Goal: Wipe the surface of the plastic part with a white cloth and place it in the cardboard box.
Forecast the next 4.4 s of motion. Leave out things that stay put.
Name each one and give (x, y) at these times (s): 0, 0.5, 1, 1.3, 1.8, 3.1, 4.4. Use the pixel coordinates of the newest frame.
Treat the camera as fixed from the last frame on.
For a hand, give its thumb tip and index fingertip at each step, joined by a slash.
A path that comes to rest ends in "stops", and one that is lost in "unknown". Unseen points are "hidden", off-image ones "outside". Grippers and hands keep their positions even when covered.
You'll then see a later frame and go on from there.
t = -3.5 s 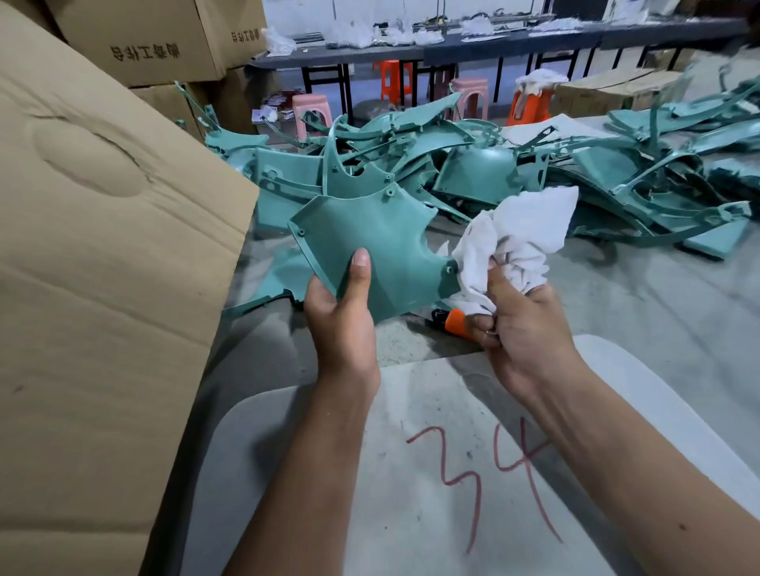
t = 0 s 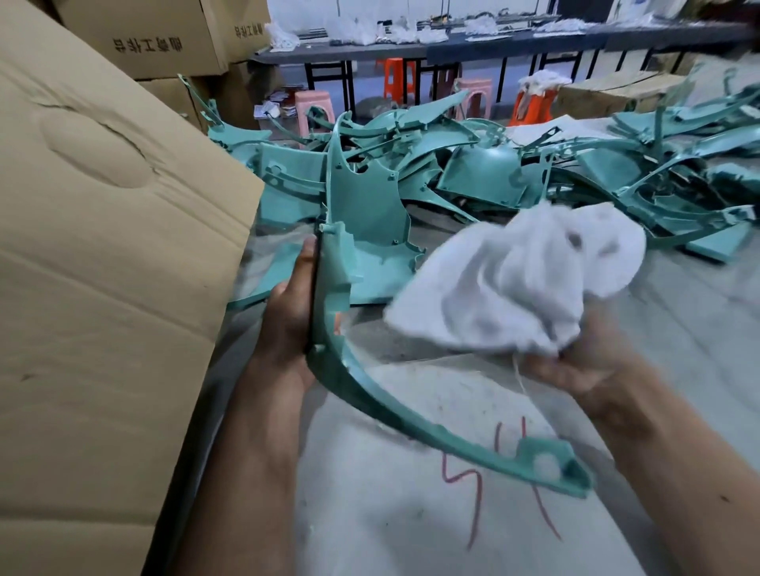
teal plastic part with long curved arm: (338, 321) (412, 329) (406, 328) (410, 325) (403, 350) (431, 308) (377, 260)
white cloth: hidden hidden (532, 284) (540, 286) (475, 280) (559, 241) (458, 278)
left hand: (311, 242)/(336, 280) (392, 256)/(409, 299) (387, 265)/(389, 318) (400, 264)/(407, 308) (390, 272)/(362, 327) (439, 300)/(439, 290) (367, 262)/(363, 258)

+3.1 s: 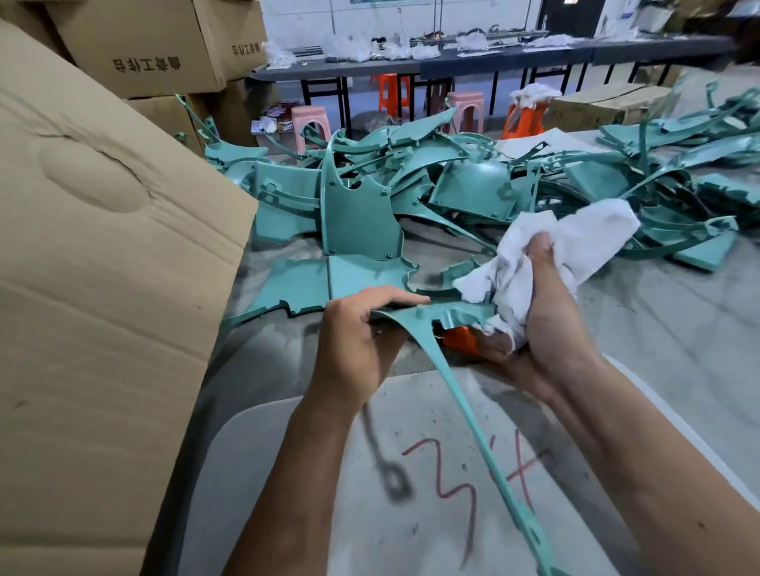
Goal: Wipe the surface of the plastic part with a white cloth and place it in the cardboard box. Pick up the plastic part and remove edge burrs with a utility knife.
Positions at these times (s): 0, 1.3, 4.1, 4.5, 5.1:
teal plastic part with long curved arm: (425, 321) (372, 274) outside outside hidden
teal plastic part with long curved arm: (366, 274) hidden hidden hidden (346, 181)
white cloth: (546, 255) (450, 292) (458, 494) stops
left hand: (431, 315)/(431, 305) (360, 278)/(356, 274) unknown
right hand: (531, 229)/(468, 282) (458, 322)/(450, 333) unknown

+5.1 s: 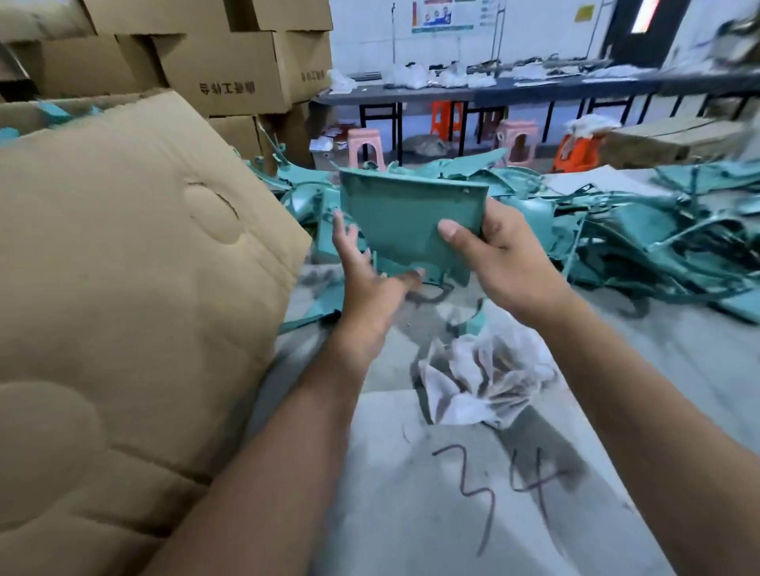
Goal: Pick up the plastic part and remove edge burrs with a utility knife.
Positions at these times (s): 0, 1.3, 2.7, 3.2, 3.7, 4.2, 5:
teal plastic part with long curved arm: (410, 220) (382, 241) (435, 291) (431, 304) (420, 294) (417, 291) (407, 284)
orange utility knife: hidden (521, 338) (528, 298) (495, 311) (521, 304) (512, 309) (502, 316)
left hand: (423, 278)/(359, 222) (395, 267)/(378, 253) (423, 312)/(418, 298) (423, 317)/(427, 311) (409, 312)/(413, 305) (405, 306)/(405, 297) (401, 299)/(399, 289)
right hand: (442, 223)/(427, 212) (519, 341)/(537, 333) (514, 292)/(518, 295) (490, 309)/(501, 331) (513, 301)/(529, 326) (497, 309)/(512, 334) (489, 315)/(503, 333)

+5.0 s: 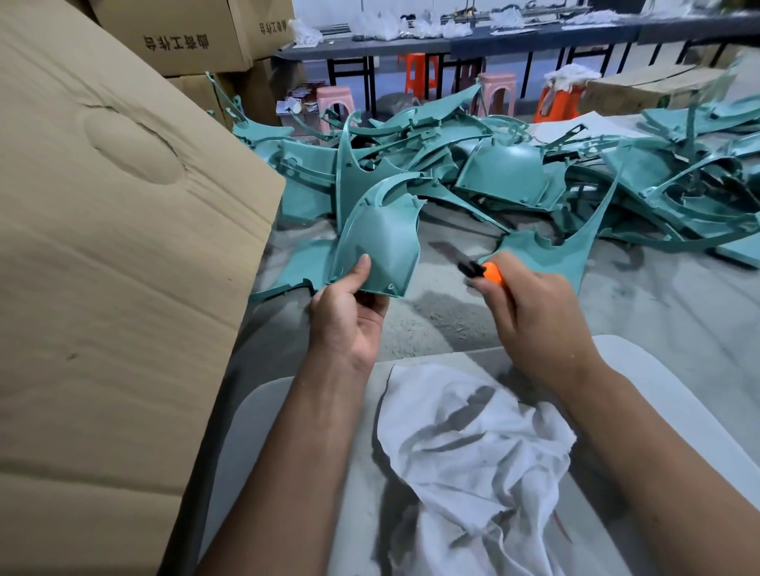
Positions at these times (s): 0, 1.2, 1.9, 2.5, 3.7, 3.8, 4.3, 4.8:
teal plastic part with long curved arm: (380, 243) (399, 246) (418, 257) (409, 263) (421, 285) (434, 287) (422, 289) (407, 268)
orange utility knife: (490, 273) (520, 256) (494, 262) (478, 274) (501, 257) (497, 258) (461, 281) (508, 257)
left hand: (374, 261)/(371, 251) (385, 267)/(395, 258) (387, 272)/(408, 290) (399, 284)/(405, 305) (430, 311)/(432, 316) (440, 321)/(454, 323) (430, 312)/(445, 316) (425, 295)/(429, 291)
right hand: (476, 272)/(492, 293) (506, 251)/(511, 275) (480, 261)/(492, 288) (466, 270)/(475, 286) (492, 248)/(503, 272) (488, 249)/(493, 269) (455, 275)/(465, 293) (505, 249)/(490, 280)

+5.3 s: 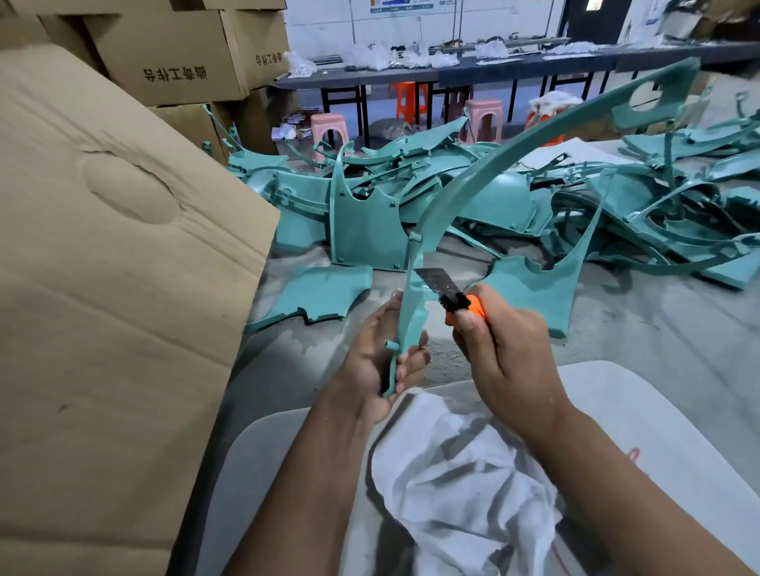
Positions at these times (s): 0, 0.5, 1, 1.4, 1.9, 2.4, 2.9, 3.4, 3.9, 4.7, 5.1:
teal plastic part with long curved arm: (413, 297) (413, 321) (402, 308) (412, 312) (424, 307) (386, 311) (379, 318) (373, 318) (368, 331) (362, 333) (353, 330)
orange utility knife: (468, 309) (487, 294) (486, 316) (485, 311) (486, 306) (529, 297) (533, 301) (526, 307) (475, 324) (447, 337) (444, 345)
left hand: (411, 299)/(420, 324) (409, 333)/(446, 369) (357, 276)/(383, 315) (423, 350)/(418, 316) (443, 341)/(432, 297) (374, 311)/(376, 298) (366, 317)/(373, 292) (359, 316)/(363, 297) (348, 320)/(338, 313) (338, 325)/(327, 318) (331, 321)/(320, 312)
right hand: (465, 297)/(466, 323) (476, 292)/(504, 318) (490, 318)/(498, 334) (491, 314)/(494, 328) (489, 309)/(490, 326) (533, 300)/(529, 292) (540, 303)/(534, 284) (535, 315)/(524, 289) (474, 322)/(465, 310) (448, 334)/(439, 327) (445, 344)/(433, 333)

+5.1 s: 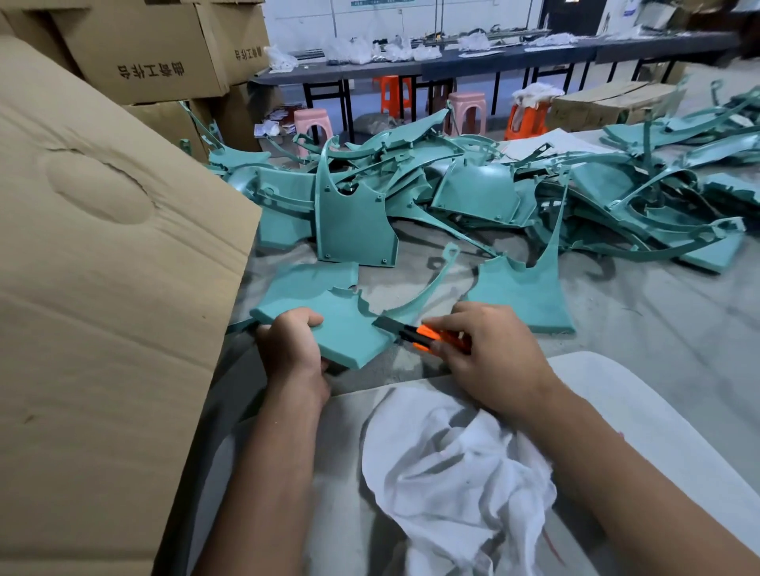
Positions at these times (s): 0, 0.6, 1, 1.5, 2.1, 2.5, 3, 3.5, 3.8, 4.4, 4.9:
teal plastic part with long curved arm: (342, 327) (333, 304) (335, 304) (323, 305) (429, 277) (409, 285) (410, 280) (410, 306) (385, 319) (389, 319) (401, 301)
orange utility knife: (433, 338) (494, 295) (483, 305) (453, 305) (551, 315) (546, 271) (489, 279) (518, 270) (567, 265) (520, 273) (487, 287)
left hand: (319, 318)/(307, 309) (325, 308)/(320, 289) (327, 311)/(326, 291) (310, 303)/(284, 288) (347, 314)/(347, 254) (405, 293)/(409, 302) (406, 287)/(406, 303) (402, 300)/(415, 289) (372, 310)/(379, 291) (383, 311)/(386, 299) (399, 297)/(404, 289)
right hand: (434, 337)/(422, 326) (500, 303)/(485, 278) (491, 306)/(474, 291) (456, 305)/(446, 291) (527, 265)/(536, 269) (531, 239)/(512, 275) (477, 274)/(491, 304) (505, 263)/(520, 294) (558, 257)/(579, 287) (502, 267)/(516, 295) (470, 280)/(488, 311)

